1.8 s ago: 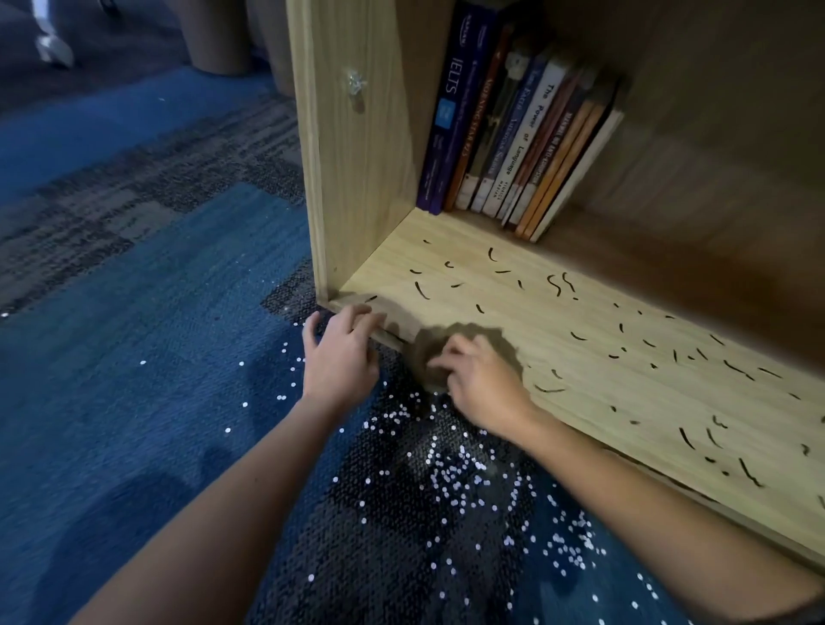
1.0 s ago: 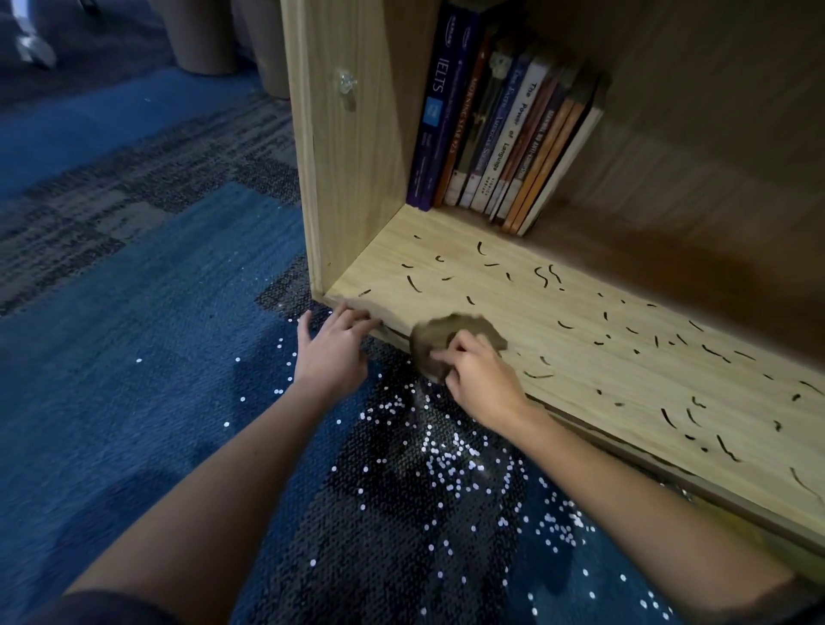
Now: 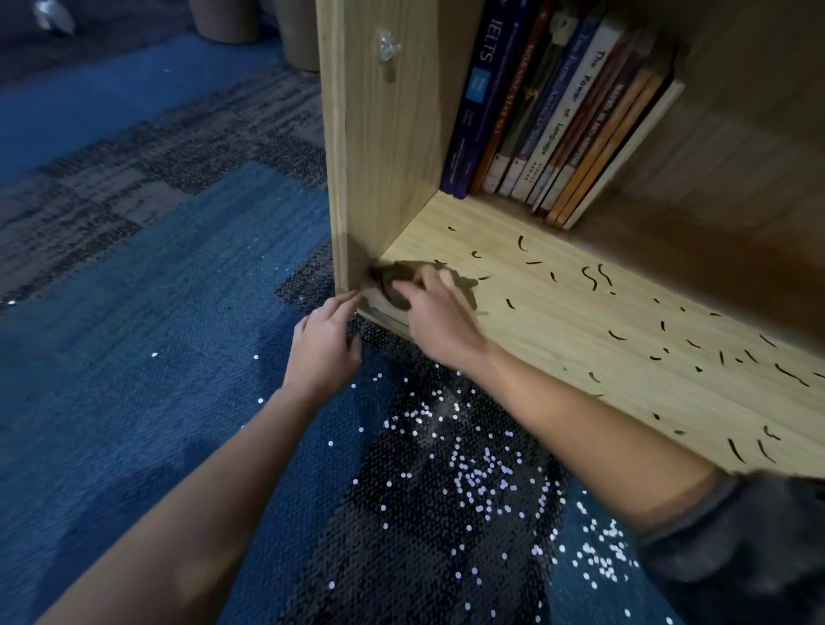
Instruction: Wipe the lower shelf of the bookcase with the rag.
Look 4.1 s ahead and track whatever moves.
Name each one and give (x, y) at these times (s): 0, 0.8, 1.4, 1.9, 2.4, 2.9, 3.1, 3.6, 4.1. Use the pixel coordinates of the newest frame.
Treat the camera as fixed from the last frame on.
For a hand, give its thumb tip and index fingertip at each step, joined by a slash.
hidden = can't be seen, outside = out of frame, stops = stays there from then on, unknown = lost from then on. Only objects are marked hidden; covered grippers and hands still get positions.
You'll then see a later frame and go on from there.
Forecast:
olive-brown rag: (405, 282) (490, 319) (500, 331) (483, 380) (521, 356) (524, 323) (504, 344) (421, 308) (414, 281)
left hand: (349, 333)/(358, 287) (410, 358)/(430, 314) (424, 357)/(444, 329) (422, 345)/(446, 318) (429, 360)/(452, 323) (431, 348)/(454, 329) (423, 346)/(445, 327) (368, 330)/(372, 302) (362, 337)/(373, 310)
right hand: (418, 300)/(398, 278) (520, 348)/(501, 310) (527, 360)/(503, 325) (507, 406)/(477, 372) (566, 379)/(536, 341) (537, 361)/(529, 321) (495, 378)/(487, 340) (440, 329)/(406, 302) (426, 303)/(397, 279)

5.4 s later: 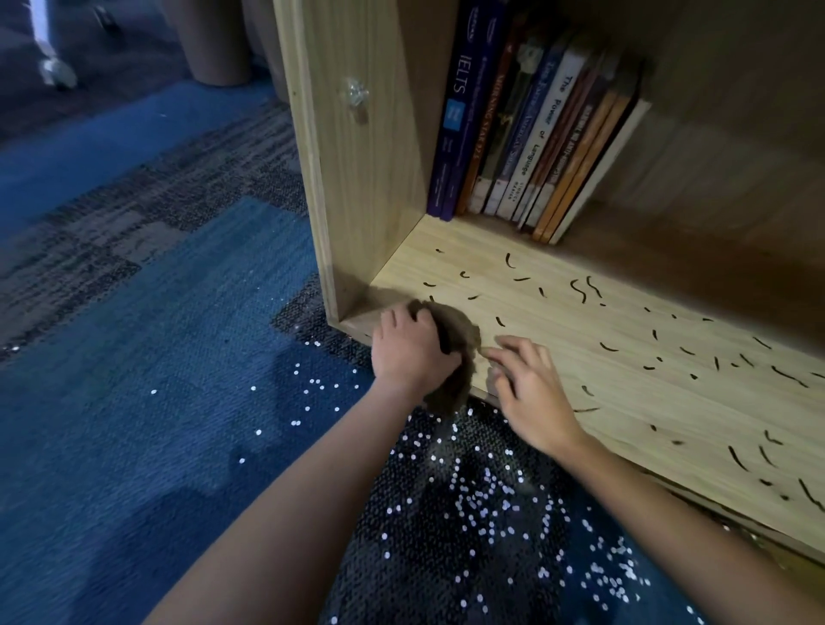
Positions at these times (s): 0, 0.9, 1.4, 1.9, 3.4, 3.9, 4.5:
olive-brown rag: (447, 350) (418, 354) (398, 332) (429, 322) (429, 315) (430, 286) (448, 325)
left hand: (457, 349)/(418, 314) (405, 372)/(433, 325) (394, 338)/(409, 308) (415, 333)/(442, 304) (415, 319)/(445, 294) (421, 292)/(440, 269) (435, 330)/(470, 303)
right hand: (494, 369)/(482, 347) (474, 377)/(467, 348) (499, 341)/(508, 304) (477, 355)/(518, 299) stops

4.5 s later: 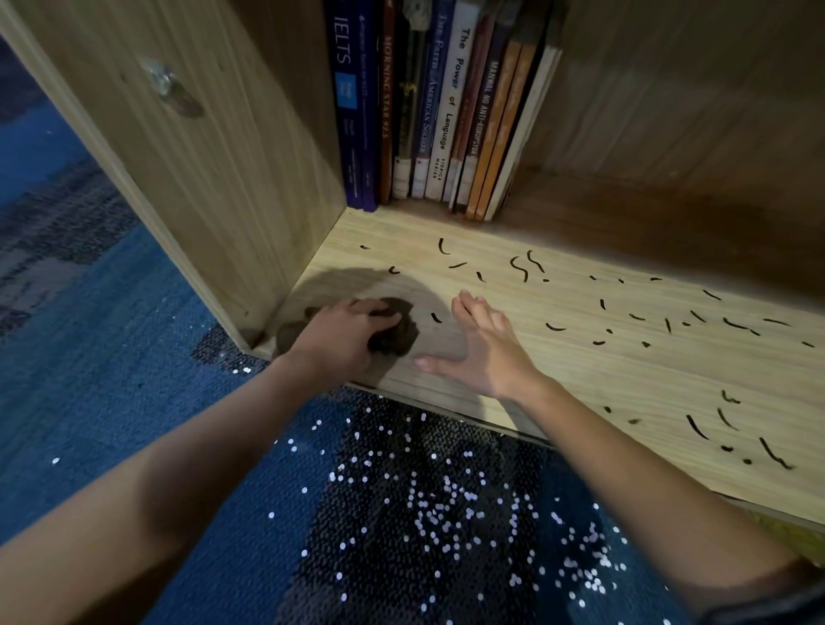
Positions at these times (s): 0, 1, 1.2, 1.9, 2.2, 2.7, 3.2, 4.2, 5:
olive-brown rag: (380, 330) (402, 313) (397, 345) (377, 278) (371, 281) (389, 294) (379, 304) (359, 251) (359, 244)
left hand: (366, 338)/(402, 302) (402, 322)/(425, 281) (406, 366)/(430, 320) (379, 287)/(400, 252) (360, 292)/(386, 257) (388, 306)/(408, 263) (363, 310)/(394, 270) (354, 256)/(367, 227) (355, 249)/(366, 219)
right hand: (413, 360)/(452, 290) (443, 378)/(453, 298) (442, 378)/(452, 298) (402, 341)/(433, 279) stops

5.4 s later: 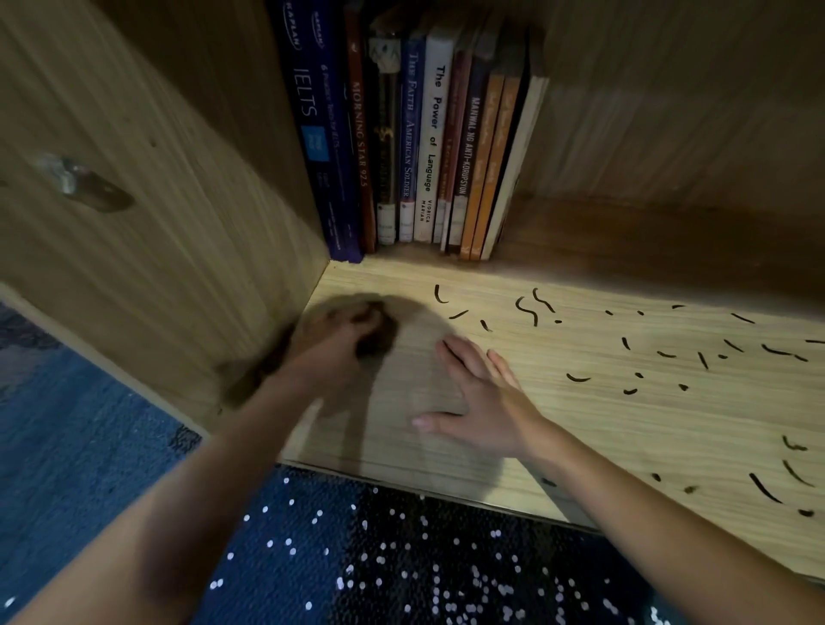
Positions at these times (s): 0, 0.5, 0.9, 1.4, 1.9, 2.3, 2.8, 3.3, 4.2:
olive-brown rag: (357, 331) (319, 458) (390, 443) (473, 467) (517, 488) (586, 526) (581, 518) (565, 451) (535, 476)
left hand: (355, 343)/(382, 304) (322, 462)/(369, 398) (375, 468)/(403, 405) (434, 429)/(447, 423) (421, 466)/(439, 415) (493, 474)/(490, 426) (507, 482)/(493, 417) (508, 484)/(468, 395) (500, 491)/(464, 393)
right hand: (407, 419)/(432, 332) (449, 418)/(443, 356) (555, 506)/(524, 434) (584, 474)/(551, 416) (509, 518)/(477, 468) (581, 569)/(537, 473) (618, 560)/(557, 471) (567, 476)/(545, 418) (547, 499)/(497, 450)

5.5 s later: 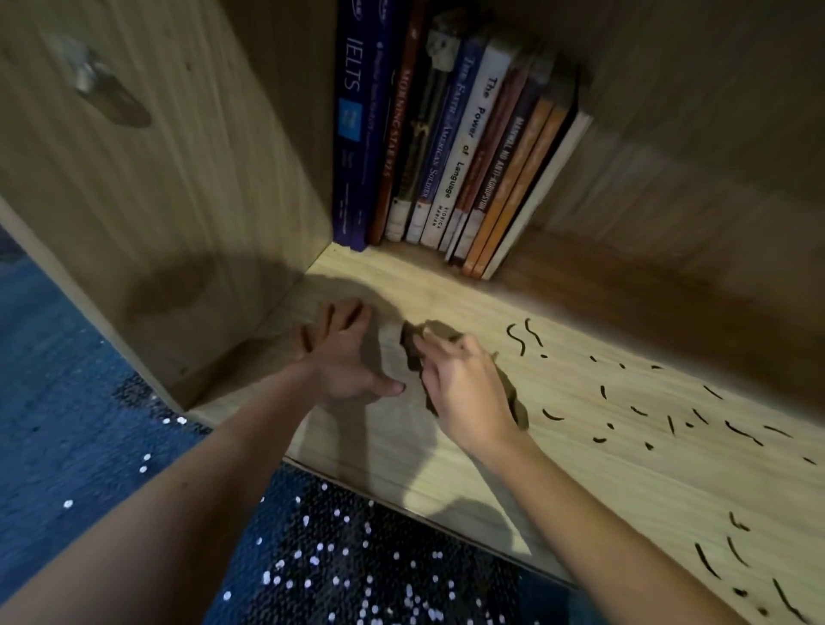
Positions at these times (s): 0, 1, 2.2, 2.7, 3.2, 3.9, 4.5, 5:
olive-brown rag: (445, 361) (344, 293) (395, 435) (491, 481) (658, 615) (662, 614) (647, 538) (602, 585)
left hand: (404, 385)/(370, 298) (270, 400)/(280, 347) (226, 463)/(256, 400) (348, 474)/(367, 433) (569, 530)/(571, 465) (586, 549)/(576, 463) (560, 555)/(566, 460) (507, 467)/(526, 430)
right hand: (426, 361)/(411, 331) (325, 280)/(309, 265) (397, 418)/(360, 392) (481, 476)/(457, 432) outside/(666, 571) outside/(634, 594) (642, 553)/(611, 485) (603, 547)/(560, 497)

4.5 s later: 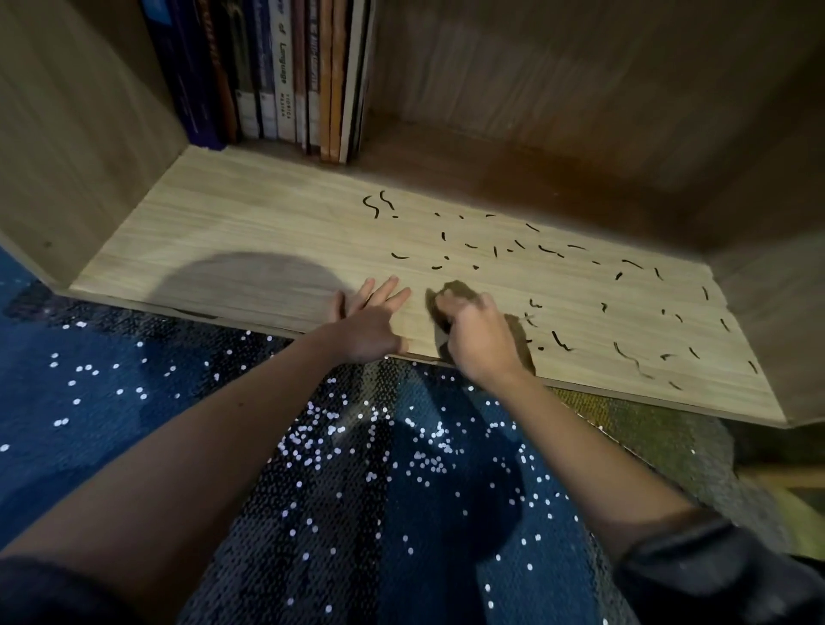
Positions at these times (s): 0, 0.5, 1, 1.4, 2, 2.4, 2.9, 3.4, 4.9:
olive-brown rag: (464, 320) (427, 348) (435, 357) (373, 286) (373, 298) (372, 305) (365, 313) (400, 309) (362, 330)
left hand: (407, 344)/(411, 285) (355, 288)/(370, 262) (435, 327)/(426, 299) (413, 263)/(390, 233) (388, 288)/(411, 256) (386, 296)/(410, 264) (386, 301)/(410, 274) (416, 296)/(442, 270) (359, 316)/(405, 301)
right hand: (460, 329)/(440, 292) (423, 323)/(395, 300) (464, 309)/(446, 284) (443, 308)/(437, 284) (446, 309)/(439, 289) (445, 310)/(438, 291) (452, 313)/(447, 295) (453, 316)/(451, 298) (460, 316)/(450, 294)

